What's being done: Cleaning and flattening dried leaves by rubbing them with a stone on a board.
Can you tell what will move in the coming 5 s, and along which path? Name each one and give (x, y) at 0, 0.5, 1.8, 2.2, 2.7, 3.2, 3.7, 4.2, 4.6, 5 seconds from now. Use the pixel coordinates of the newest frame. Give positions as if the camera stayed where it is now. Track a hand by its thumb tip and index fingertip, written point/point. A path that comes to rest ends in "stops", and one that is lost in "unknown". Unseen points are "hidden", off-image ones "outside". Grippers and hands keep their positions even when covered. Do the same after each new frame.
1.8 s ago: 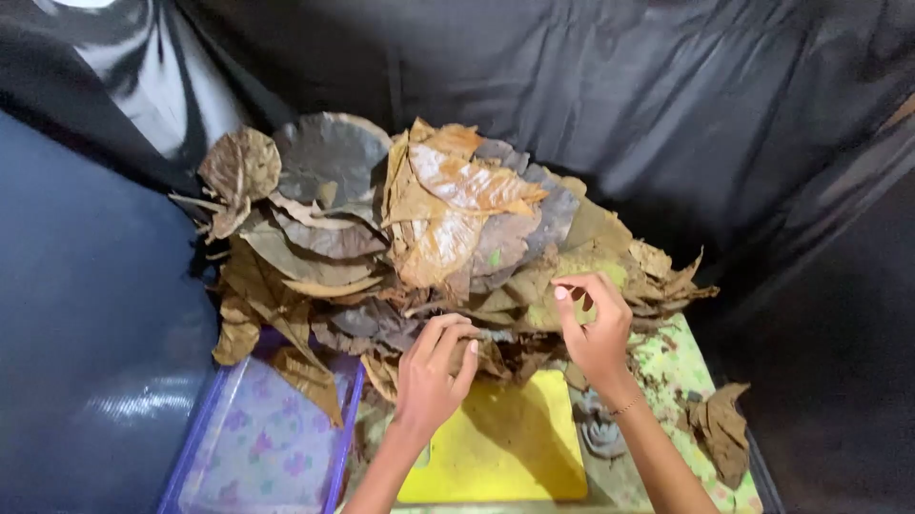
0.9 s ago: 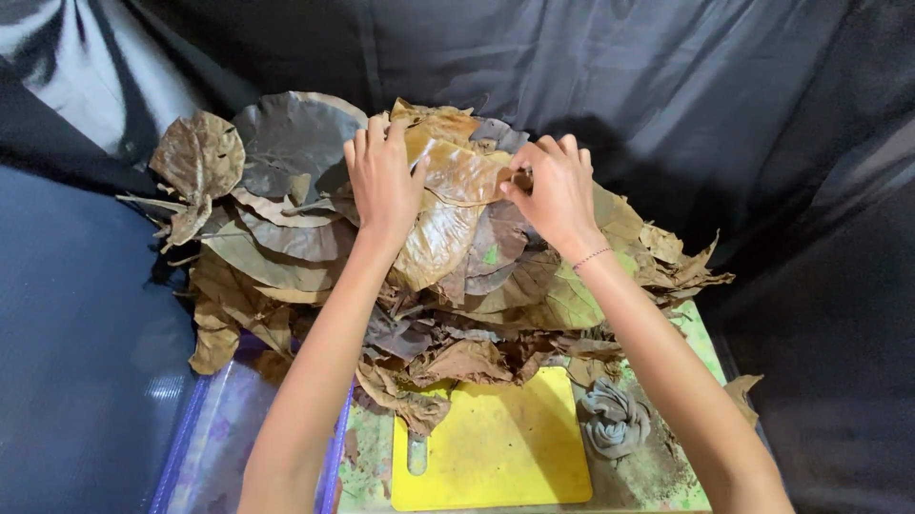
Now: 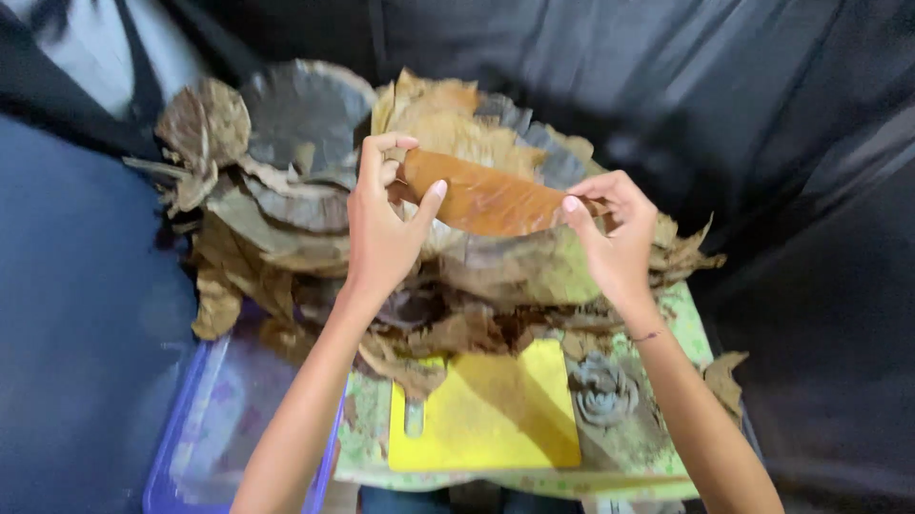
glossy brown oval leaf: (486, 197) (482, 383) (497, 393) (480, 396) (489, 405) (500, 384) (488, 403) (486, 397) (491, 405) (497, 389)
balled-up grey cloth: (602, 391) (602, 391) (578, 373) (491, 402) (532, 379) (475, 414) (540, 369) (491, 408) (540, 370) (484, 413)
left hand: (437, 184)/(414, 146) (442, 379)/(444, 353) (456, 414)/(460, 409) (452, 426)/(464, 420) (457, 427)/(461, 424) stops
right hand: (568, 200)/(572, 196) (537, 375)/(530, 372) (579, 374)/(578, 360) (484, 414)/(482, 396) (523, 389)/(527, 376) (468, 425)/(468, 408) (530, 374)/(537, 359) (487, 420)/(486, 401) (529, 377)/(535, 363) (478, 427)/(478, 408)

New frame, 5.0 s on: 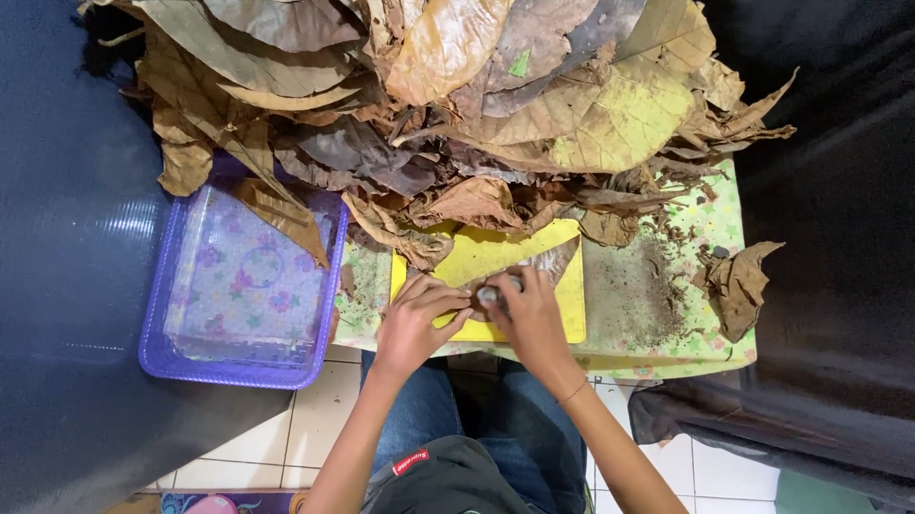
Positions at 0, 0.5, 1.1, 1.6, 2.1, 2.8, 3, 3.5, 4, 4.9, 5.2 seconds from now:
glossy brown oval leaf: (518, 271) (507, 288) (511, 288) (529, 310) (503, 290) (501, 293) (506, 287) (494, 285) (509, 272) (499, 286) (499, 276)
balled-up grey cloth: (496, 293) (558, 250) (565, 251) (618, 283) (545, 286) (539, 273) (568, 252) (520, 285) (503, 305) (539, 266) (512, 290)
left hand: (465, 308)/(467, 305) (465, 308)/(467, 304) (479, 328)/(469, 304) (482, 344)/(486, 334) (482, 301)/(469, 279) (463, 318)/(472, 303) stops
right hand: (486, 304)/(489, 286) (543, 256)/(551, 243) (556, 250)/(561, 239) (605, 272)/(615, 260) (537, 289)/(540, 271) (534, 281)/(534, 265) (561, 260)/(565, 238) (517, 301)/(511, 277) (503, 312)/(493, 295) (536, 275)/(535, 255) (509, 300)/(504, 277)

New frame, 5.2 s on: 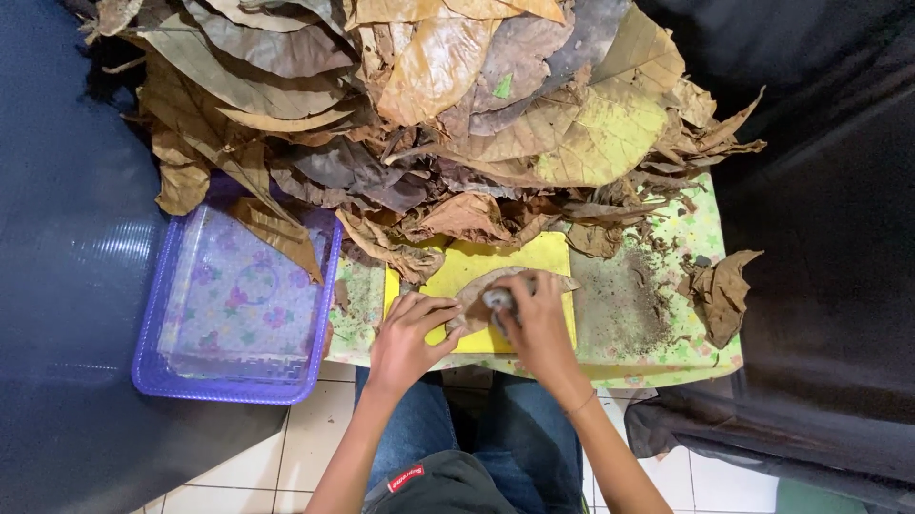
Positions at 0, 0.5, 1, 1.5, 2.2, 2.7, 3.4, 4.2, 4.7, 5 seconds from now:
glossy brown oval leaf: (489, 287) (487, 298) (485, 297) (501, 279) (498, 280) (506, 292) (473, 300) (325, 329) (124, 358) (153, 347)
balled-up grey cloth: (502, 300) (530, 277) (527, 280) (476, 307) (490, 309) (590, 275) (622, 285) stops
left hand: (457, 326)/(458, 314) (456, 326)/(457, 315) (456, 327)/(457, 316) (457, 325)/(453, 320) (457, 326)/(454, 320) (460, 326)/(455, 321) (451, 322)/(441, 307) (397, 329)/(396, 330) (220, 372)/(213, 378) (229, 365)/(224, 375)
right hand: (499, 310)/(494, 288) (527, 282)/(527, 263) (527, 289)/(526, 269) (473, 318)/(473, 296) (489, 319)/(484, 298) (588, 275)/(590, 256) (539, 292)/(546, 273) (435, 276)/(429, 271) (255, 266)/(245, 259) (257, 273)/(254, 258)

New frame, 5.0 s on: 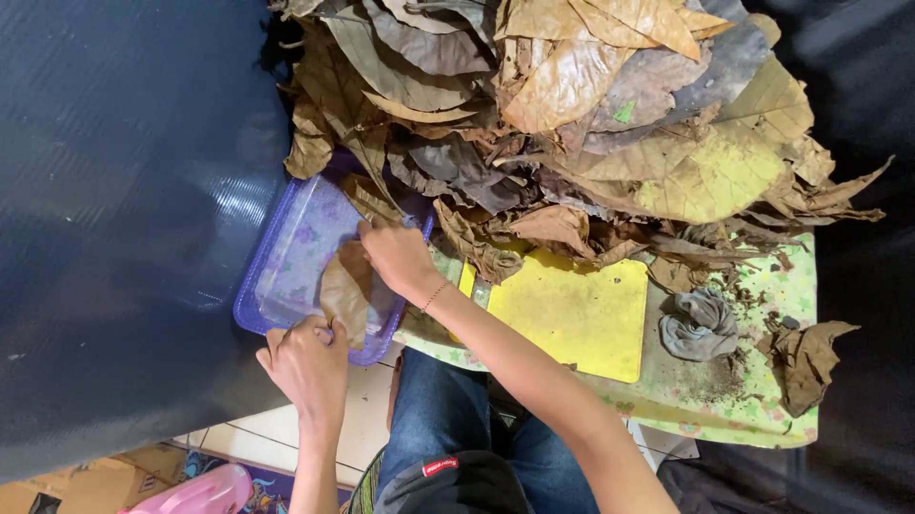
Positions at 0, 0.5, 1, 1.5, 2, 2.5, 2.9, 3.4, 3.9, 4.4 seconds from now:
glossy brown oval leaf: (346, 290) (359, 282) (389, 297) stops
pointed tan leaf piece: (646, 19) (646, 19) (646, 19) (646, 19) (646, 19) (646, 19) outside outside (750, 11) (607, 307)
long curled brown leaf: (475, 248) (475, 248) (475, 248) (509, 339) (502, 252) (539, 264) stops
left hand: (335, 324)/(328, 331) (347, 318)/(318, 307) (443, 250)/(432, 240) (496, 210)/(486, 207) (493, 218)/(484, 216) (572, 63)/(569, 36) outside outside (665, 7)/(646, 8) (558, 324)/(555, 304)
right hand: (373, 247)/(374, 232) (410, 303)/(413, 263) (615, 254)/(619, 243) (530, 384)/(519, 322) (507, 281)/(508, 265) (712, 92)/(717, 101) (760, 61)/(782, 47) (764, 46)/(785, 36) (848, 81)/(862, 75) (680, 323)/(675, 316)

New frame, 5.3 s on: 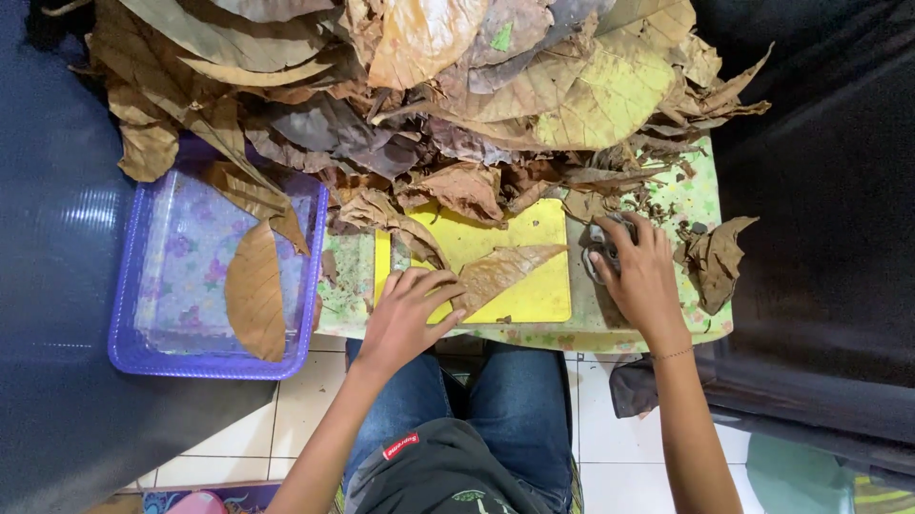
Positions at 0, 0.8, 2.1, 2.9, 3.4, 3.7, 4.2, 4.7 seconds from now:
pointed tan leaf piece: (500, 271) (506, 255) (487, 272) (495, 269) (490, 289) (495, 319) (501, 283) (502, 282)
balled-up grey cloth: (599, 248) (489, 277) (549, 236) (601, 232) (614, 240) stops
left hand: (461, 308)/(465, 291) (462, 306)/(462, 293) (462, 305)/(462, 294) (464, 316)/(462, 296) (459, 332)/(463, 312) (460, 317)/(459, 317) (462, 265)/(451, 278) (463, 266)/(457, 266)
right hand: (594, 251)/(598, 220) (478, 294)/(461, 273) (538, 238)/(529, 209) (595, 233)/(592, 201) (529, 289)/(523, 257) (537, 328)/(523, 314) (553, 270)/(558, 270) (548, 269)/(554, 264)

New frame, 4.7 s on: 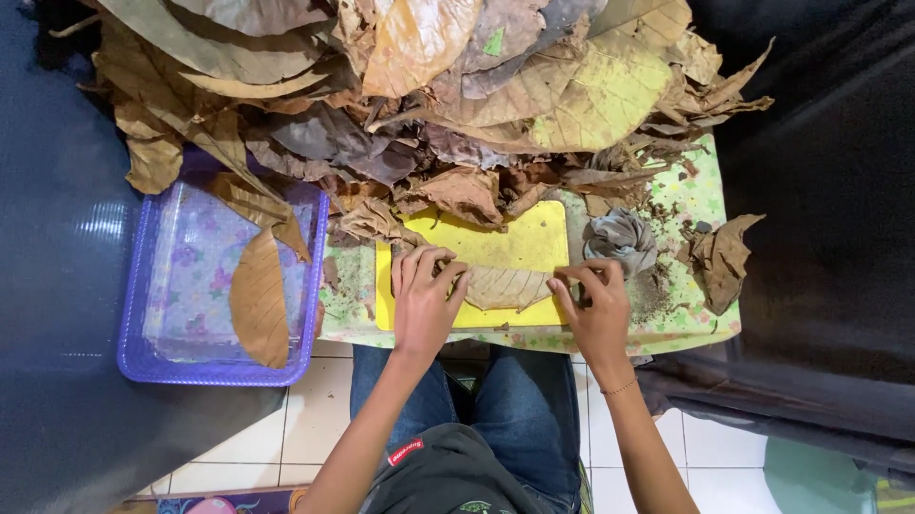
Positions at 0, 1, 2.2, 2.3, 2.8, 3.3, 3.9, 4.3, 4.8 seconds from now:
pointed tan leaf piece: (506, 287) (485, 279) (485, 279) (485, 279) (476, 277) (518, 289) (537, 285) (474, 278) (524, 287)
balled-up grey cloth: (620, 241) (640, 246) (532, 271) (533, 274) (535, 276) (478, 270) (511, 278) (530, 281) (493, 263)
left hand: (468, 271)/(461, 270) (634, 288)/(661, 243) (561, 313)/(569, 273) (563, 320)/(567, 277) (547, 298)/(558, 274) (480, 288)/(498, 270) (504, 296)/(529, 275) (525, 299)/(554, 277) (478, 284)/(509, 256)
right hand: (553, 273)/(559, 268) (695, 271)/(735, 248) (702, 269)/(738, 246) (696, 271)/(732, 246) (562, 315)/(559, 272) (552, 322)/(553, 273) stops

